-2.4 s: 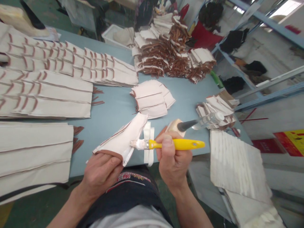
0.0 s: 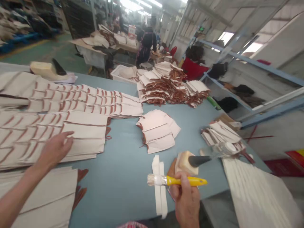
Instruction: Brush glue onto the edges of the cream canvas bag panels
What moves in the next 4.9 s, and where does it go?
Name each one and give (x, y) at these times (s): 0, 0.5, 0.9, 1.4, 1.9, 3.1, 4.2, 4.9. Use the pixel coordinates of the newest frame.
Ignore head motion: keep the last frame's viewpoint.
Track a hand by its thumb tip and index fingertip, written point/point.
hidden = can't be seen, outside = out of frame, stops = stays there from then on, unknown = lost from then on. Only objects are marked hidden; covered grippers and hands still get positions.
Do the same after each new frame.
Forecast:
yellow-handled glue brush: (177, 181) (223, 210) (228, 200) (210, 174) (163, 181) outside (202, 204) (193, 220)
cream canvas panel with brown trim: (157, 131) (161, 130) (162, 141) (165, 172) (147, 213) (157, 203) (153, 195) (156, 201)
left hand: (79, 137)/(77, 137) (148, 130)/(145, 128) unknown
right hand: (183, 171)/(175, 180) (228, 202)/(215, 207) (235, 191)/(222, 197) (215, 177)/(203, 173) (167, 177)/(158, 178) outside (194, 192)/(187, 205) (187, 202)/(180, 216)

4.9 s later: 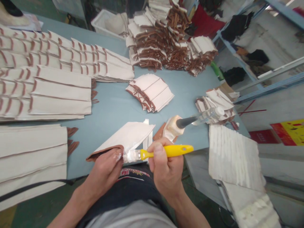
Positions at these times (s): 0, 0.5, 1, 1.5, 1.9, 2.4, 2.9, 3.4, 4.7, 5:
yellow-handled glue brush: (157, 153) (162, 144) (162, 156) (164, 142) (167, 125) (164, 134) (145, 165) (157, 153) (152, 139) (148, 142)
cream canvas panel with brown trim: (124, 141) (135, 159) (138, 170) (134, 168) (140, 148) (122, 157) (112, 153) (118, 152) (123, 156) (123, 156)
left hand: (121, 154)/(123, 165) (131, 151)/(130, 150) (134, 169)/(136, 155) (131, 168)/(132, 154) (114, 155)/(119, 150) (113, 166)/(112, 178) (112, 168)/(116, 177) (112, 162)/(111, 175) (122, 160)/(116, 157) (121, 157)/(115, 155)
right hand: (153, 140)/(147, 151) (170, 137)/(157, 144) (161, 158)/(149, 158) (156, 143)/(148, 138) (164, 121)/(154, 122) (163, 128)/(153, 132) (143, 155)/(134, 162) (156, 144)/(145, 157) (149, 141)/(140, 143) (141, 143)/(134, 147)

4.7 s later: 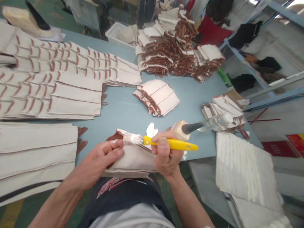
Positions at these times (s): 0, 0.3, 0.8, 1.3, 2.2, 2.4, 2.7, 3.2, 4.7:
yellow-handled glue brush: (161, 142) (157, 144) (166, 139) (156, 129) (166, 151) (150, 164) (155, 162) (154, 163) hidden
cream canvas panel with brown trim: (132, 156) (131, 156) (132, 153) (131, 157) (119, 156) (119, 157) (125, 145) (123, 156) (135, 165)
left hand: (132, 160)/(126, 157) (131, 157)/(124, 155) (128, 159)/(125, 150) (125, 143)/(129, 150) (121, 155)/(124, 162) (121, 156)/(127, 160) (122, 156)/(126, 164) (127, 155)/(133, 160) (130, 167)/(131, 152)
right hand: (158, 143)/(149, 145) (151, 144)/(144, 148) (167, 141)/(156, 138) (154, 126)/(148, 126) (159, 144)/(151, 148) (144, 158)/(136, 164) (145, 160)/(139, 160) (148, 159)/(140, 160) unknown

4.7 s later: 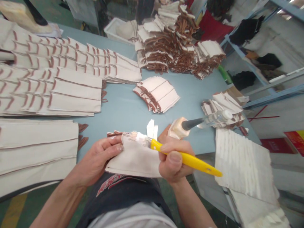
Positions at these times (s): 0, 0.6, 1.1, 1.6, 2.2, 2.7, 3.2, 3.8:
yellow-handled glue brush: hidden (147, 124) (153, 120) (155, 160) (167, 147) (153, 142) (165, 139) (156, 128)
cream canvas panel with brown trim: (136, 157) (128, 142) (132, 141) (132, 147) (129, 142) (127, 143) stops
left hand: (131, 159)/(131, 145) (127, 138)/(129, 138) (123, 153)/(118, 165) (121, 155)/(119, 168) (123, 155)/(117, 170) (121, 154)/(116, 165) (118, 149)/(117, 164) (123, 149)/(123, 157)

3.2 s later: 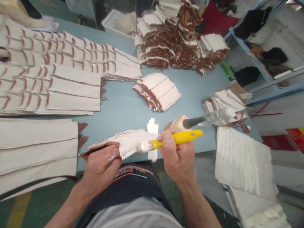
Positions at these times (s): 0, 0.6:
yellow-handled glue brush: (167, 141) (157, 130)
left hand: (118, 150)/(117, 166) (123, 150)/(123, 158)
right hand: (161, 134)/(154, 145) (166, 119)/(155, 131)

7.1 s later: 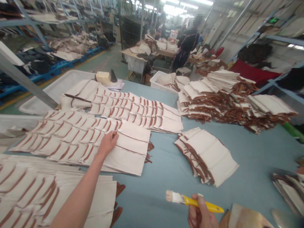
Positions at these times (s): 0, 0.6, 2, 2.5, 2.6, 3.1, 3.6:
yellow-handled glue brush: hidden (200, 210) outside outside outside outside outside
cream canvas panel with brown trim: (210, 155) (210, 155) (260, 165) outside outside outside outside
left hand: (120, 136)/(117, 133) (117, 131)/(112, 129) (238, 145)/(232, 143) outside outside outside outside

